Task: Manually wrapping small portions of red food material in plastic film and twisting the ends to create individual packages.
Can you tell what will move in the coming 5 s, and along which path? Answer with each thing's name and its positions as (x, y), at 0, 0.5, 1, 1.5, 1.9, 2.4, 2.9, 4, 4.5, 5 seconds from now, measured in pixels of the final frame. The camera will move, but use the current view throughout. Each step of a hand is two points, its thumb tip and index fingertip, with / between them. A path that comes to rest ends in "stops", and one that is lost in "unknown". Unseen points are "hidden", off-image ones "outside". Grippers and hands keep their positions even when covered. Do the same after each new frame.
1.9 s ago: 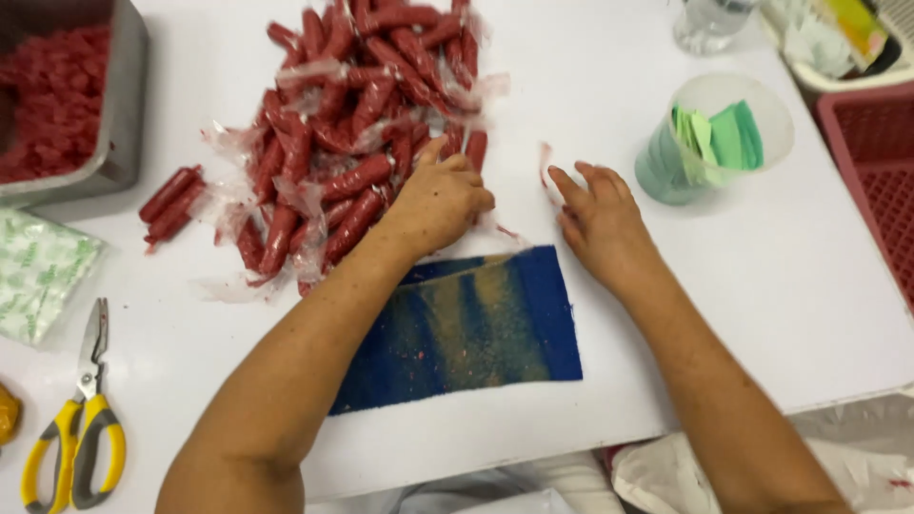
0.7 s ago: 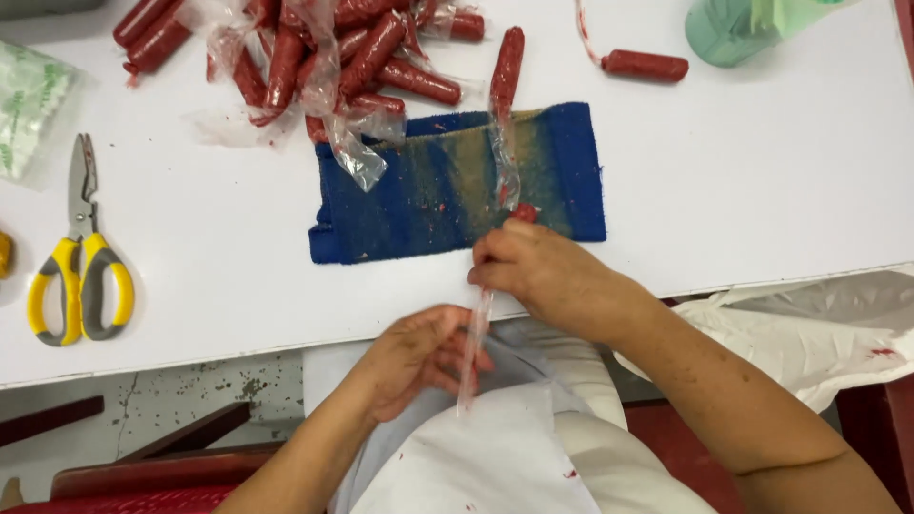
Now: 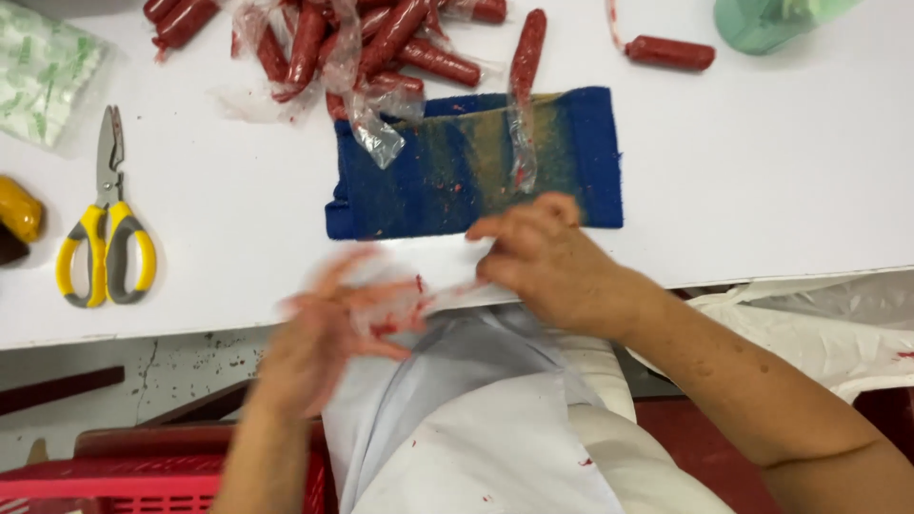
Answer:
red sausage in plastic film: (505, 283) (485, 404) (492, 209) (470, 193) (488, 195) (507, 237) (650, 38) stops
red sausage in plastic film: (528, 51) (528, 51) (528, 51) (528, 51) (528, 51) (528, 51) (570, 61) (498, 360) (461, 252) (510, 181)
left hand: (317, 298)/(378, 255) (455, 340)/(490, 343) (480, 169)/(478, 199) (480, 190)/(451, 192) (476, 190)/(479, 163) (460, 133)/(461, 144) (568, 57)/(574, 48) (461, 359)/(484, 373) (514, 246)/(532, 282) (500, 166)/(491, 204)
right hand: (496, 272)/(486, 281) (525, 372)/(539, 391) (497, 208)/(497, 209) (473, 191)/(461, 172) (463, 207)/(496, 169) (487, 195)/(477, 216) (602, 46)/(556, 10) (526, 351)/(516, 359) (505, 216)/(504, 220) (532, 198)/(517, 196)

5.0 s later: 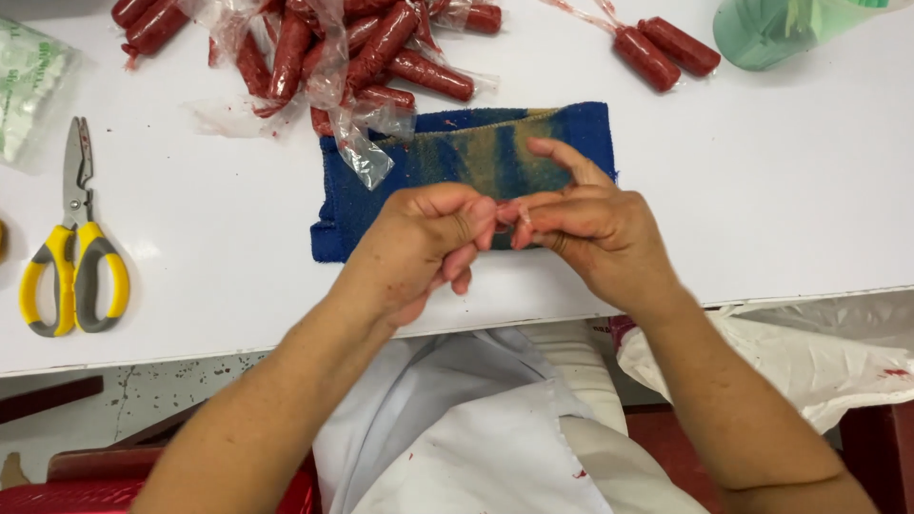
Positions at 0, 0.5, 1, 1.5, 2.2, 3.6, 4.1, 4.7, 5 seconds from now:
red sausage in plastic film: (506, 216) (565, 113) (442, 245) (483, 243) (486, 241) (485, 215) (536, 142) (598, 53) (615, 68)
left hand: (495, 203)/(486, 242) (548, 125)/(518, 154) (433, 243)/(394, 270) (467, 345)/(439, 322) (464, 321)/(467, 339) (490, 223)/(464, 209) (515, 205)/(521, 210) (399, 23)/outside (435, 106)/(459, 90)
right hand: (529, 238)/(513, 234) (574, 127)/(570, 98) (561, 213)/(544, 242) (450, 314)/(449, 304) (481, 299)/(470, 298) (498, 238)/(475, 201) (492, 212)/(490, 171) (574, 74)/outside (528, 106)/(477, 122)

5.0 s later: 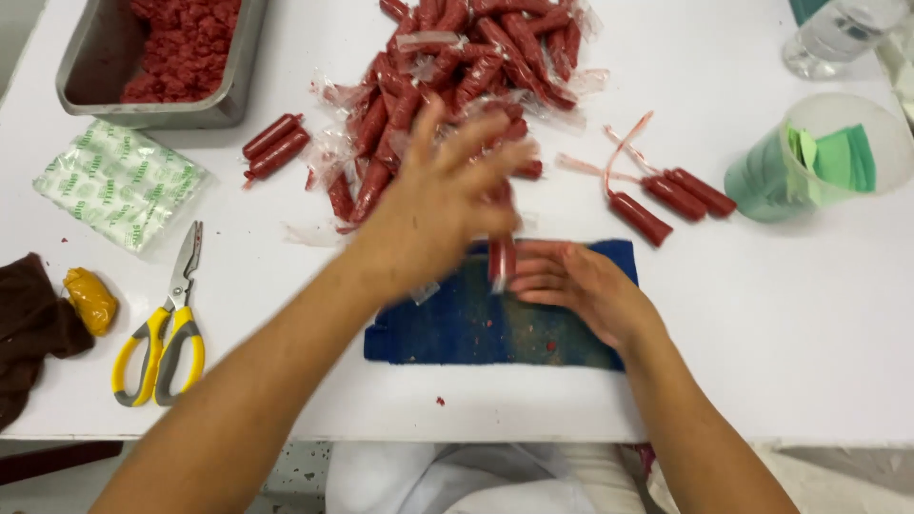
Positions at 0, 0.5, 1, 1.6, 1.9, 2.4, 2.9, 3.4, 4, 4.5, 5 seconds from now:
red sausage in plastic film: (500, 250) (502, 347) (511, 383) outside (487, 300) (541, 336) (591, 294) (630, 261) (687, 207) stops
red sausage in plastic film: hidden hidden hidden hidden hidden hidden hidden hidden (525, 303) (533, 341) (462, 369)
left hand: (488, 240)/(510, 233) (503, 284)/(526, 292) (340, 483)/(390, 335) (495, 489)/(514, 487) (528, 342)/(530, 363) (568, 395)/(552, 322) (540, 309)/(545, 291) (532, 224)/(542, 183) (547, 192)/(552, 192) (502, 370)/(474, 235) (468, 372)/(490, 363)
right hand: (567, 249)/(521, 251) (495, 317)/(475, 314) (517, 383)/(505, 395) (554, 510)/outside (525, 315)/(522, 314) (547, 344)/(541, 349) (532, 314)/(570, 294) (613, 227)/(612, 211) (525, 246)/(499, 229) (567, 307)/(573, 316) (496, 404)/(468, 334)

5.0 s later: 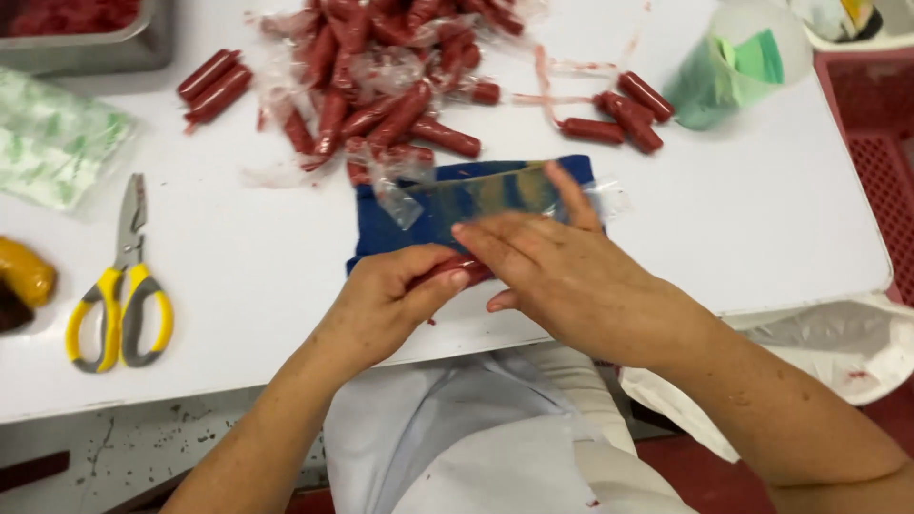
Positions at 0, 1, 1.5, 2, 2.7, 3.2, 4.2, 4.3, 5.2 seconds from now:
red sausage in plastic film: (454, 273) (346, 294) (312, 300) (274, 307) (382, 240) (499, 272) (525, 257) (508, 246) (585, 118)
red sausage in plastic film: hidden hidden hidden hidden (403, 114) (403, 114) (403, 114) (403, 114) (419, 105)
left hand: (460, 275)/(477, 271) (326, 300)/(309, 274) (256, 230)/(295, 208) (198, 297)/(226, 304) (315, 210)/(352, 213) (481, 344)/(482, 363) (545, 256)/(522, 235) (547, 277)/(521, 247) (407, 158)/(432, 136)
right hand: (489, 302)/(460, 230) (287, 255)/(295, 269) (259, 223)/(268, 215) outside (421, 214)/(418, 239) (519, 310)/(512, 329) (533, 245)/(516, 232) (521, 242)/(515, 224) (565, 149)/(569, 83)

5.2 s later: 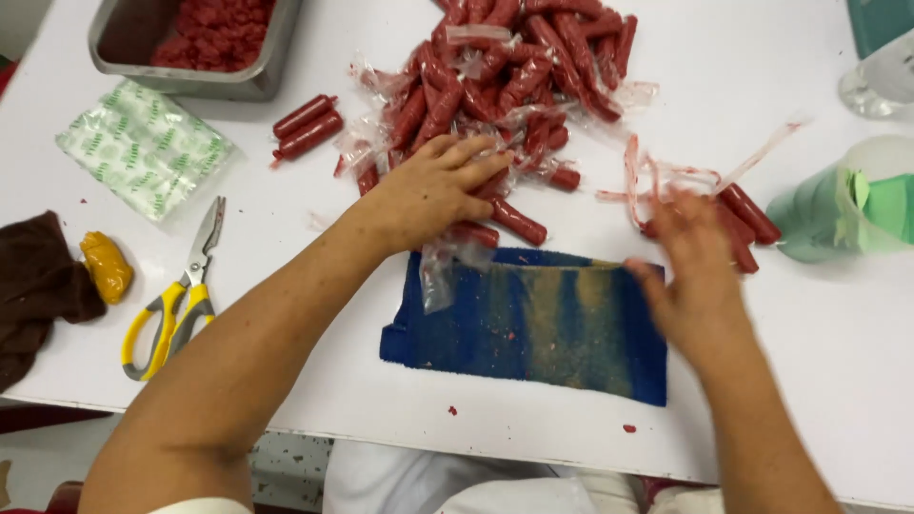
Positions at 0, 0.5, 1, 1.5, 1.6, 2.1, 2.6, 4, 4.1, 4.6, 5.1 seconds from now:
red sausage in plastic film: (660, 226) (680, 226) (702, 227) stops
red sausage in plastic film: (486, 183) (468, 323) (416, 369) (359, 391) (349, 368) (211, 267) hidden (528, 313) (541, 371) (551, 354) (565, 337)
left hand: (462, 234)/(492, 217) (490, 347)/(461, 358) (435, 395)/(407, 412) (344, 419)/(380, 395) (336, 411)/(367, 336) (187, 276)/(206, 297) (97, 141)/(169, 171) (571, 355)/(569, 348) (551, 328)/(549, 328) (569, 379)/(541, 343) (556, 340)/(541, 333)
right hand: (628, 263)/(647, 201) (727, 221)/(761, 185) (458, 363)/(439, 361) (387, 331)/(404, 340) (401, 305)/(402, 327) (161, 90)/(183, 82) (220, 177)/(201, 181) (571, 334)/(569, 333) (565, 364)/(566, 367) (570, 364)/(548, 336) (545, 337)/(557, 323)

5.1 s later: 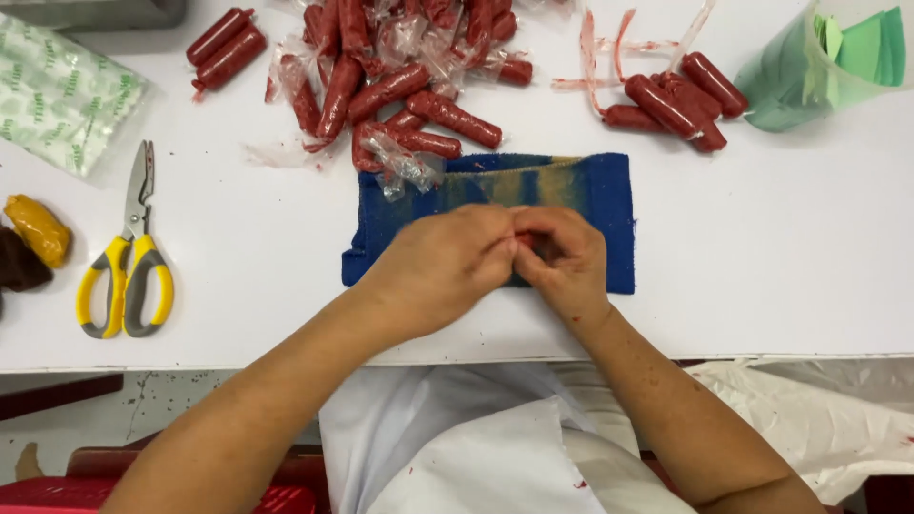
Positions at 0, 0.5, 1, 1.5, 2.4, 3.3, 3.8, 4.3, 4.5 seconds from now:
red sausage in plastic film: (526, 240) (571, 297) (671, 73) (688, 60) stops
red sausage in plastic film: (454, 119) (454, 119) (483, 129) (412, 111) (415, 289) (245, 248) (145, 270) (164, 160) (290, 281)
left hand: (507, 236)/(494, 233) (557, 242)/(560, 247) (479, 146)/(484, 127) (367, 123)/(365, 84) (431, 294)/(420, 304) (245, 270)/(290, 196) (136, 276)/(181, 280) (113, 151)/(158, 166) (199, 289)/(248, 284)
right hand: (504, 241)/(514, 224) (525, 261)/(518, 259) (644, 80)/(673, 19) (797, 75)/outside (443, 307)/(418, 252) (280, 225)/(282, 229) outside (210, 166)/(223, 191) (438, 235)/(433, 255)

